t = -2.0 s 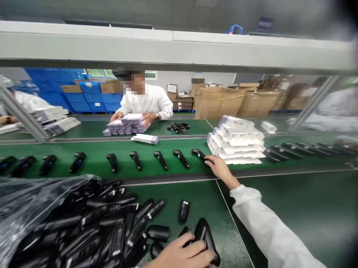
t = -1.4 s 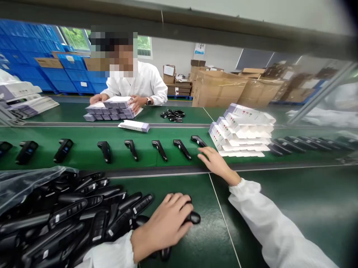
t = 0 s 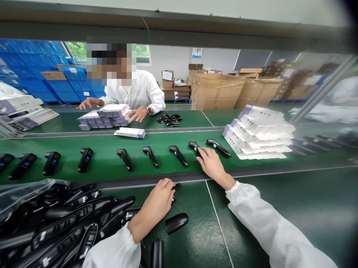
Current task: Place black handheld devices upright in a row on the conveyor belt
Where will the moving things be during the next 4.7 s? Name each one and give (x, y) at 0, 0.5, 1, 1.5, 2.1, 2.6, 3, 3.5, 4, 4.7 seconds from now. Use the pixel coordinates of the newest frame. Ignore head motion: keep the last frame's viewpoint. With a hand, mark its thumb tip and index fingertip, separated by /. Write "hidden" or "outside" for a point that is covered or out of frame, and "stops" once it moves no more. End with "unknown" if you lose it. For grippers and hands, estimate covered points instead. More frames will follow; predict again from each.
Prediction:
black plastic battery cover: (175, 187) (185, 174) (199, 157) hidden hidden hidden hidden hidden hidden hidden
black plastic battery cover: hidden (163, 204) (168, 198) (166, 188) (191, 159) hidden hidden hidden hidden hidden
black plastic battery cover: (176, 223) (176, 223) (176, 223) (176, 223) (178, 217) (166, 189) (180, 162) hidden hidden hidden
black plastic battery cover: hidden hidden hidden hidden hidden hidden hidden (140, 218) (140, 193) (133, 181)
left hand: (172, 190)/(177, 187) (163, 217)/(168, 201) (162, 201)/(169, 189) (166, 190)/(169, 189) (175, 224)/(181, 215) (166, 194)/(174, 182) (169, 209)/(169, 200) (134, 232)/(143, 212) (140, 198)/(145, 189) (126, 187)/(134, 181)
right hand: (198, 160)/(195, 151) (189, 173)/(181, 170) (198, 161)/(193, 152) (194, 158)/(193, 150) (190, 159)/(188, 152) (171, 187)/(163, 175) (183, 161)/(179, 157) (160, 218)/(165, 204) (165, 191)/(159, 185) (167, 159)/(168, 156)

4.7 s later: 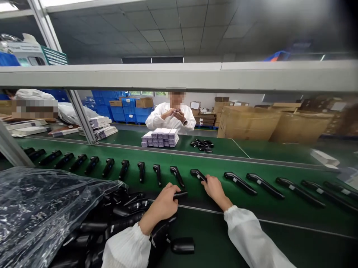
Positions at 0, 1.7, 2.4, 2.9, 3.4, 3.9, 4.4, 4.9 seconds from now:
black plastic battery cover: (182, 245) (177, 252) (200, 205) (209, 186) hidden hidden hidden hidden
black plastic battery cover: hidden hidden hidden hidden hidden (202, 242) (200, 241) (236, 190)
left hand: (175, 200)/(181, 195) outside outside outside/(105, 265) (138, 243)/(126, 219) (114, 223)/(102, 210) unknown
right hand: (204, 181)/(204, 179) (188, 241)/(183, 231) unknown

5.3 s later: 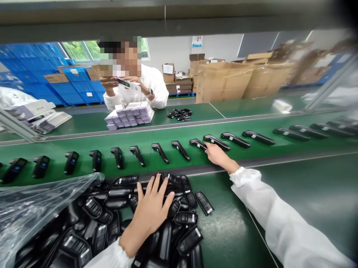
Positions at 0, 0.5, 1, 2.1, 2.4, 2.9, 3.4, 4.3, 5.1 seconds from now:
black plastic battery cover: (204, 203) (207, 200) (202, 151) hidden hidden hidden hidden hidden hidden
black plastic battery cover: hidden (194, 182) (186, 170) (199, 149) hidden hidden hidden hidden hidden
black plastic battery cover: hidden hidden hidden (176, 173) (177, 167) (191, 158) (193, 148) hidden hidden
black plastic battery cover: hidden hidden hidden (183, 180) (183, 180) (183, 180) (179, 169) (173, 169) (180, 150)
left hand: (171, 194)/(168, 179) (194, 189)/(196, 177) (184, 171)/(186, 175) (180, 174)/(177, 168) (176, 168)/(179, 167) (180, 171)/(179, 162) (179, 172)/(181, 168) (173, 163)/(171, 161) (166, 168)/(168, 169)
right hand: (207, 150)/(203, 143) (221, 214)/(207, 213) (202, 150)/(199, 146) (200, 153)/(197, 152) (203, 149)/(201, 144) (191, 161)/(187, 161) (191, 152)/(188, 144) (184, 157)/(178, 148) (182, 152)/(179, 146)

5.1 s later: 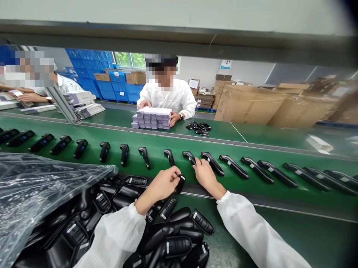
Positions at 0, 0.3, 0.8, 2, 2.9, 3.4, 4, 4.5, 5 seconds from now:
black plastic battery cover: (180, 184) (178, 176) (187, 166) hidden hidden hidden hidden hidden hidden
black plastic battery cover: hidden hidden hidden (162, 187) (164, 177) (171, 171) (191, 167) hidden hidden
black plastic battery cover: hidden hidden hidden (168, 201) (168, 201) (168, 201) (169, 201) (170, 175) (184, 169)
left hand: (179, 179)/(180, 180) (177, 174)/(180, 173) (173, 204)/(174, 198) (156, 196)/(158, 190) (152, 179)/(159, 171) (171, 166)/(172, 169) (167, 196)/(176, 189) (172, 175)/(174, 176) (141, 184)/(149, 179)
right hand: (196, 165)/(194, 158) (181, 178)/(176, 171) (187, 169)/(185, 164) (181, 167)/(180, 163) (172, 179)/(170, 176) (175, 174)/(173, 164) (191, 171)/(191, 166) (183, 169)/(182, 161) (182, 171)/(179, 164)

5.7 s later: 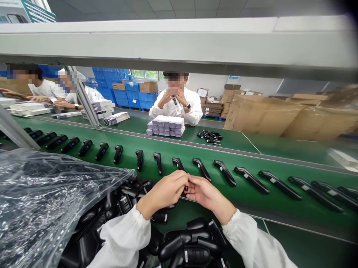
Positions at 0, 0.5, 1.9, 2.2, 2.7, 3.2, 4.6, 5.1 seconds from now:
black plastic battery cover: (185, 189) (190, 173) hidden hidden hidden hidden hidden hidden
black plastic battery cover: hidden hidden (169, 166) (176, 171) (177, 166) hidden hidden hidden
black plastic battery cover: hidden hidden hidden (162, 196) (162, 178) (161, 172) hidden hidden
black plastic battery cover: hidden hidden hidden hidden hidden hidden (159, 174) (173, 170)
left hand: (183, 184)/(188, 189) (169, 203)/(176, 199) (162, 169)/(165, 167) (163, 200)/(165, 188) (162, 186)/(163, 176) (156, 203)/(158, 176) (156, 177)/(159, 170) (152, 204)/(159, 198)
right hand: (188, 174)/(186, 179) (192, 176)/(190, 170) (179, 163)/(177, 168) (174, 169)/(173, 164) (179, 170)/(180, 165) (163, 168)/(159, 167) (165, 175)/(163, 170) (174, 172)/(173, 167)

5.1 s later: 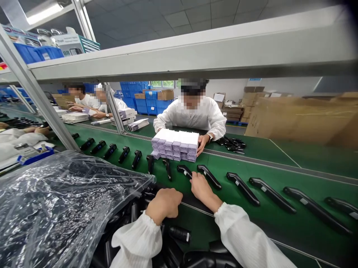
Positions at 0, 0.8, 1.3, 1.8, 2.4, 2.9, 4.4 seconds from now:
black plastic battery cover: hidden (193, 199) (195, 186) hidden hidden (274, 246) (254, 228)
left hand: (173, 213)/(179, 207) (192, 197)/(190, 196) (191, 189)/(188, 188) (187, 184)/(193, 174) (203, 184)/(210, 181) (216, 215)/(219, 201) (253, 239)/(252, 226)
right hand: (193, 180)/(191, 174) (230, 185)/(231, 177) (197, 191)/(192, 184) (206, 191)/(200, 182) (225, 199)/(215, 186) (283, 210)/(280, 201) (267, 232)/(265, 232)

